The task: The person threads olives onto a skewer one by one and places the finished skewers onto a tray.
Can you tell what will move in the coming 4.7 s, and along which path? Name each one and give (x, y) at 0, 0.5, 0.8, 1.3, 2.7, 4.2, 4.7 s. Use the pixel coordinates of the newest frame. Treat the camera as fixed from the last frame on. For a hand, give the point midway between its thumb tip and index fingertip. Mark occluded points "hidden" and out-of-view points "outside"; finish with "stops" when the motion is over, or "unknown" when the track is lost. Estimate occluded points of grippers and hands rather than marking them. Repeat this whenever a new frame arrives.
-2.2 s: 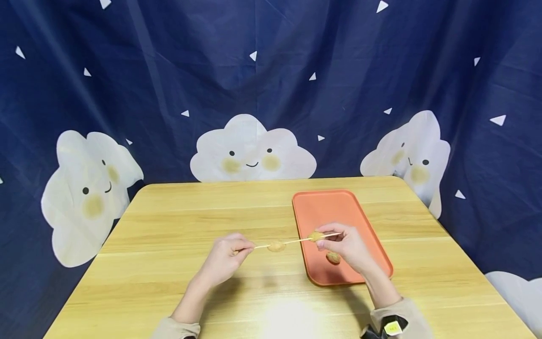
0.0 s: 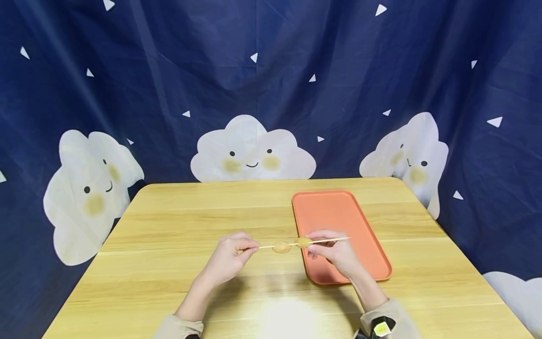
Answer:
wooden skewer with an olive: (285, 246) (287, 245) (287, 246) (283, 244) (271, 245) (265, 238) (264, 238)
yellow-green olive: (304, 242) (303, 242) (303, 243) (296, 240) (283, 241) (277, 232) (276, 232)
yellow-green olive: (332, 257) (332, 257) (332, 257) (332, 257) (332, 257) (328, 244) (330, 233)
left hand: (258, 251) (259, 250) (260, 251) (256, 250) (245, 253) (237, 247) (236, 247)
right hand: (307, 245) (306, 245) (305, 245) (310, 243) (332, 255) (324, 246) (326, 235)

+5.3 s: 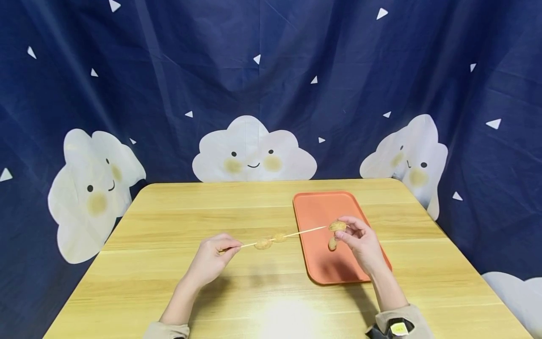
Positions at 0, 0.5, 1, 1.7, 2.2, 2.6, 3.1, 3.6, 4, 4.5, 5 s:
wooden skewer with an olive: (268, 242) (271, 241) (271, 242) (272, 242) (272, 243) (274, 243) (276, 244) stops
yellow-green olive: (279, 237) (283, 238) (283, 238) (284, 238) (284, 239) (286, 239) (288, 240) (292, 240) stops
yellow-green olive: (338, 226) (334, 225) (330, 226) (327, 227) (326, 227) (325, 229) (325, 230) (318, 233) (315, 236) stops
left hand: (240, 249) (244, 249) (243, 250) (244, 251) (245, 251) (246, 251) (250, 251) (252, 252) stops
right hand: (337, 228) (333, 227) (329, 228) (326, 230) (325, 231) (326, 232) (324, 233) (318, 237) (316, 239) stops

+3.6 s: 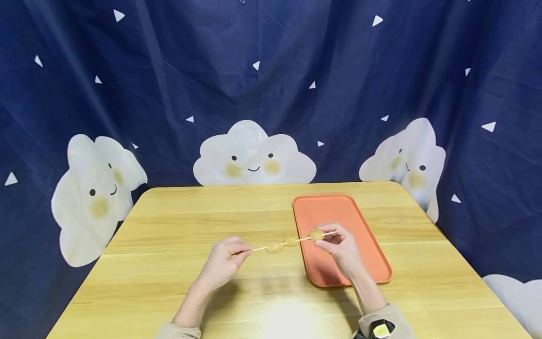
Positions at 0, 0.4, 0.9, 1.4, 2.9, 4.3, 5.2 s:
wooden skewer with an olive: (278, 247) (280, 247) (281, 247) (278, 247) (272, 244) (270, 249) (264, 244)
yellow-green olive: (290, 242) (293, 243) (293, 242) (292, 242) (285, 240) (283, 245) (276, 240)
yellow-green olive: (317, 234) (314, 237) (313, 237) (310, 237) (302, 236) (300, 241) (294, 235)
yellow-green olive: (331, 247) (331, 247) (331, 247) (331, 247) (331, 247) (337, 243) (334, 227)
left hand: (251, 254) (253, 254) (254, 254) (253, 255) (246, 253) (244, 257) (237, 253)
right hand: (316, 239) (314, 240) (312, 241) (310, 241) (340, 238) (333, 245) (331, 229)

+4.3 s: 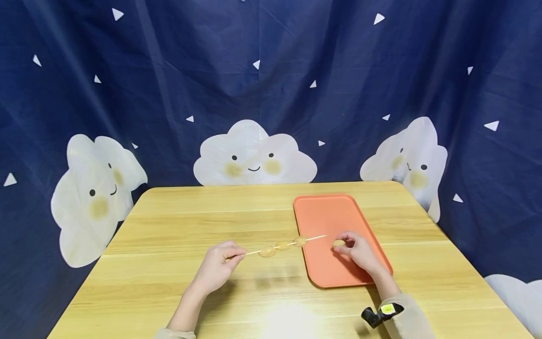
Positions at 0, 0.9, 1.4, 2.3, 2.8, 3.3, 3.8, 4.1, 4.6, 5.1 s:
yellow-green olive: (339, 244) (336, 227) (333, 225) (328, 228) (328, 229) (323, 228) (318, 231) stops
right hand: (334, 245) (332, 229) (330, 226) (325, 229) (326, 231) (321, 231) (317, 234) stops

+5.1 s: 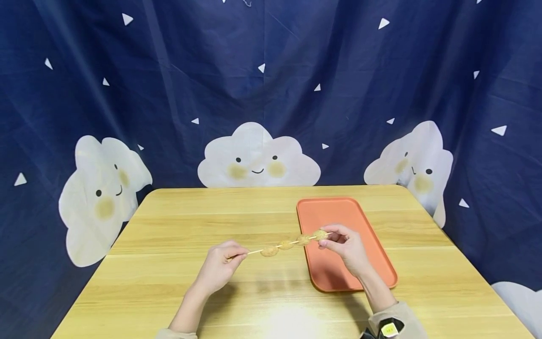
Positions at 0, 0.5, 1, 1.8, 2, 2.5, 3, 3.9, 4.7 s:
wooden skewer with an olive: (274, 250) (276, 251) (282, 260) (303, 267) (307, 269) (316, 264) (323, 251) (333, 237) (334, 236)
yellow-green olive: (285, 245) (287, 246) (292, 252) (309, 256) (313, 258) (320, 251) (324, 237) (332, 226) (331, 226)
yellow-green olive: (304, 240) (305, 240) (308, 244) (321, 241) (323, 243) (325, 237) (326, 225) (330, 216) (330, 217)
yellow-green olive: (320, 235) (322, 234) (324, 233) (330, 227) (331, 228) (329, 226) (328, 215) (330, 207) (328, 207)
left hand: (246, 257) (251, 261) (258, 277) (285, 295) (291, 300) (307, 289) (321, 272) (335, 255) (338, 251)
right hand: (319, 238) (320, 236) (322, 236) (329, 228) (331, 230) (353, 239) (391, 261) (392, 269) (395, 273)

